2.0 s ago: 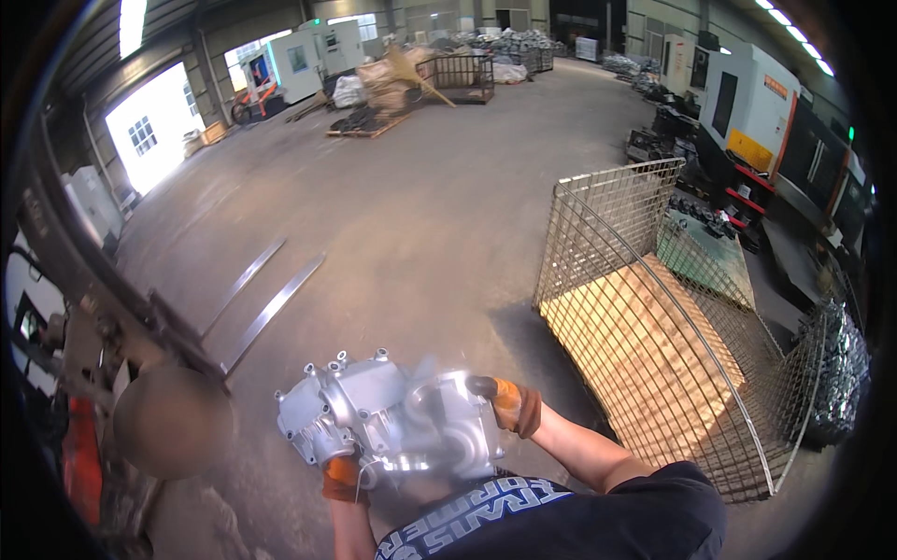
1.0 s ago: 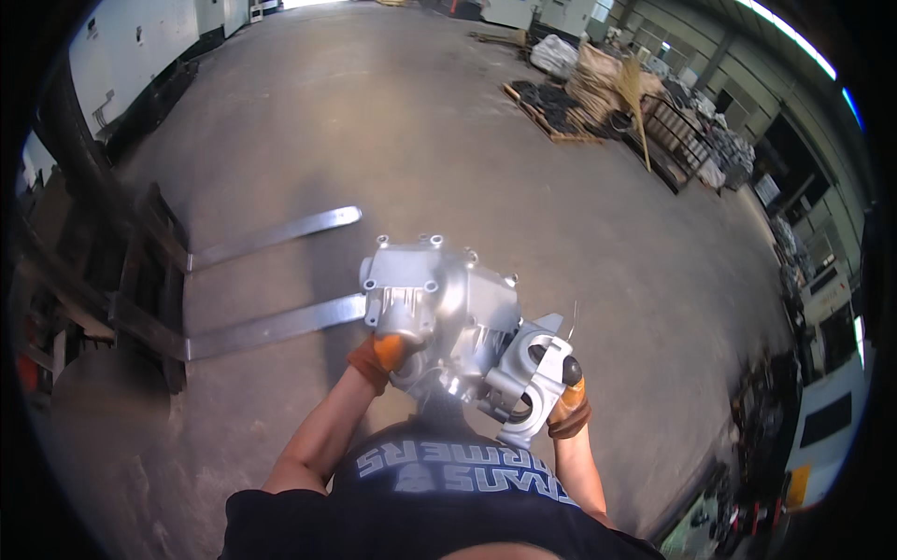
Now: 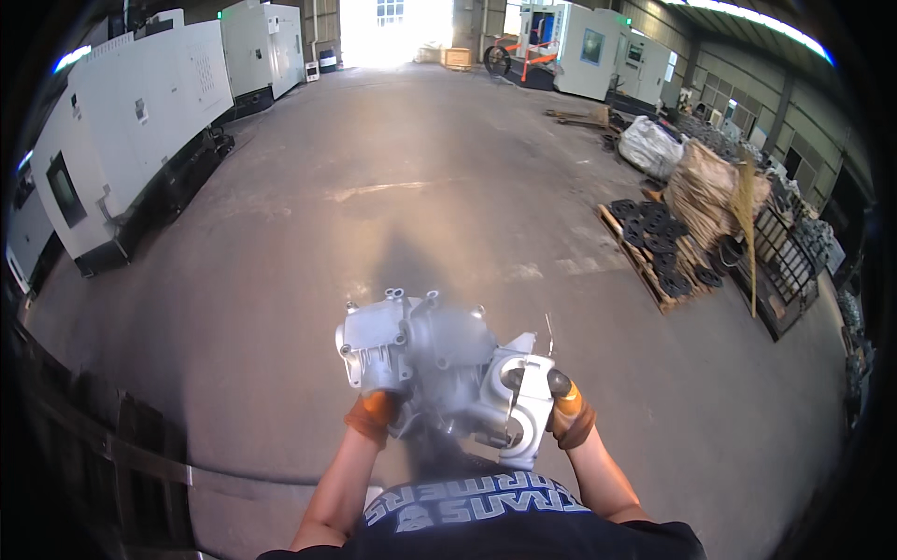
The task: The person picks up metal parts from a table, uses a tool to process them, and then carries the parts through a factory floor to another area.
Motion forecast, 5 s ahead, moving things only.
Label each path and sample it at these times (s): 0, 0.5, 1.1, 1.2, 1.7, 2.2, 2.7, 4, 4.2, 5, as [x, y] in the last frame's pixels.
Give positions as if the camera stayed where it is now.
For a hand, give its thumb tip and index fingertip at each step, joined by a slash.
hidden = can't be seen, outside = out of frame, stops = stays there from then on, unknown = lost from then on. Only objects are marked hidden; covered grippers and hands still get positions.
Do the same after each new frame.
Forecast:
silver cast metal gearbox housing: [443, 372] [409, 179] [387, 111] [383, 107] [386, 85] [381, 72] [382, 63] [380, 54] stops
left hand: [388, 358]/[397, 352] [373, 188]/[379, 184] [367, 117]/[368, 117] [366, 115]/[366, 115] [370, 91]/[373, 90] [370, 76]/[370, 76] [373, 66]/[375, 66] [373, 57]/[374, 57] stops
right hand: [551, 372]/[517, 363] [455, 157]/[438, 163] [414, 95]/[406, 103] [409, 91]/[401, 97] [405, 75]/[400, 80] [396, 67]/[392, 69] [396, 58]/[392, 61] [389, 50]/[386, 51] stops

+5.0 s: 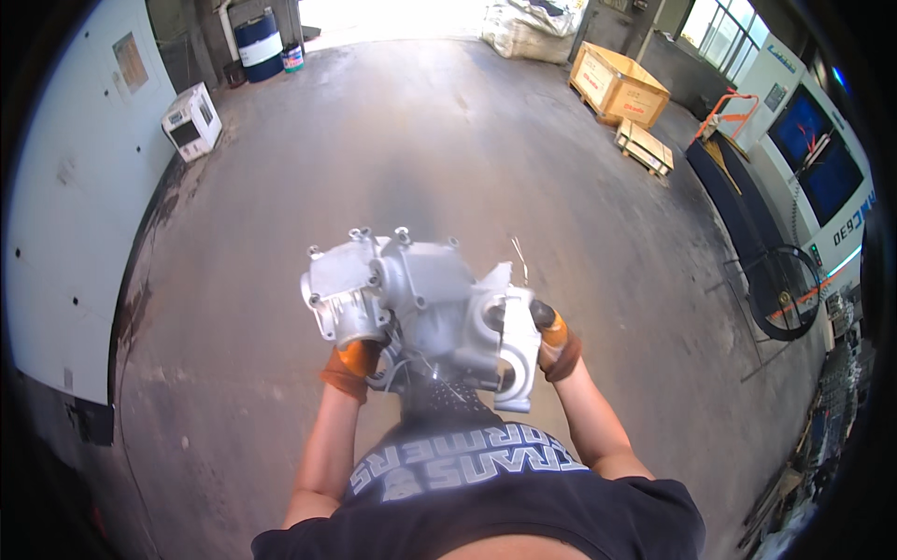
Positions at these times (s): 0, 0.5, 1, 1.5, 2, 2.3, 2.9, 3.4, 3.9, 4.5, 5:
silver cast metal gearbox housing: [423, 311] [381, 113] [411, 42] [416, 17] [434, 5] outside outside outside outside outside [511, 3]
left hand: [357, 302]/[370, 294] [332, 126]/[339, 122] [387, 47]/[391, 46] [398, 21]/[401, 21] [426, 8]/[427, 8] [425, 1]/[425, 2] outside outside outside outside [507, 3]/[508, 4]
right hand: [539, 308]/[504, 298] [436, 105]/[424, 106] [445, 32]/[435, 33] [442, 11]/[435, 12] [452, 2]/[450, 4] outside outside outside outside outside [518, 2]/[517, 3]

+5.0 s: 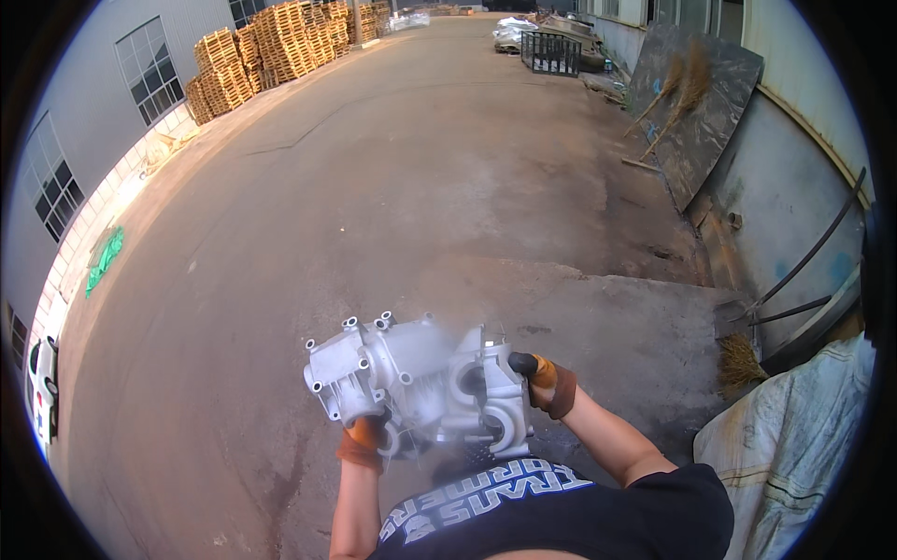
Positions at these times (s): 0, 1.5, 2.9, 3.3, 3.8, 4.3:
silver cast metal gearbox housing: [419, 385] [382, 80] [397, 53] [401, 44] stops
left hand: [361, 390]/[368, 378] [370, 85]/[371, 86] [390, 56]/[391, 57] [397, 47]/[397, 47] stops
right hand: [514, 359]/[491, 358] [399, 71]/[396, 73] [406, 46]/[404, 50] [411, 39]/[409, 42] [406, 38]/[405, 42] [404, 37]/[403, 38]

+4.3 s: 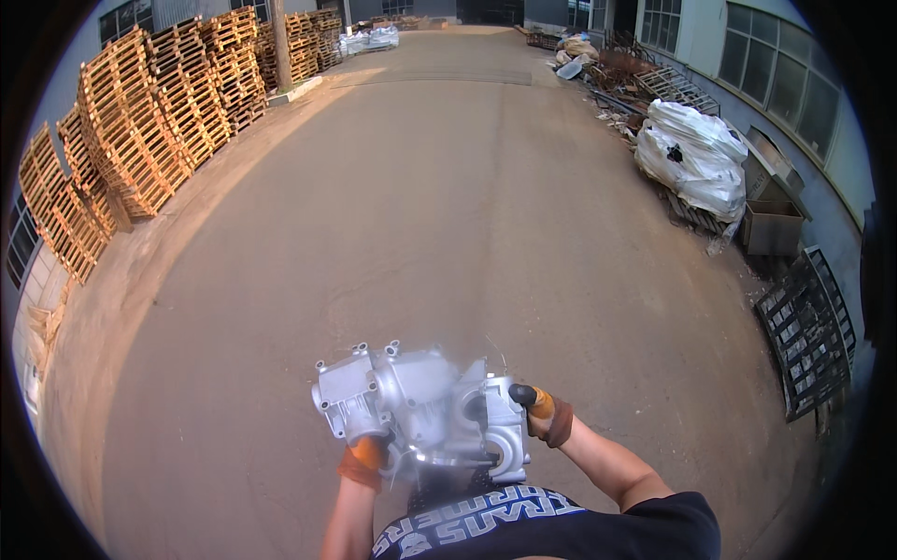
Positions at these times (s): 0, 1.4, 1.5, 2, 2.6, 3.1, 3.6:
silver cast metal gearbox housing: [422, 410] [385, 93] [384, 89] [385, 73] [405, 57] [416, 55] [420, 51]
left hand: [368, 401]/[374, 392] [371, 97]/[375, 97] [372, 92]/[376, 92] [374, 76]/[375, 76] [397, 60]/[398, 60] [409, 56]/[411, 56] [413, 53]/[414, 54]
right hand: [507, 399]/[487, 390] [407, 79]/[402, 85] [406, 78]/[402, 84] [401, 66]/[398, 69] [417, 53]/[415, 55] [428, 51]/[425, 53] [430, 46]/[428, 49]

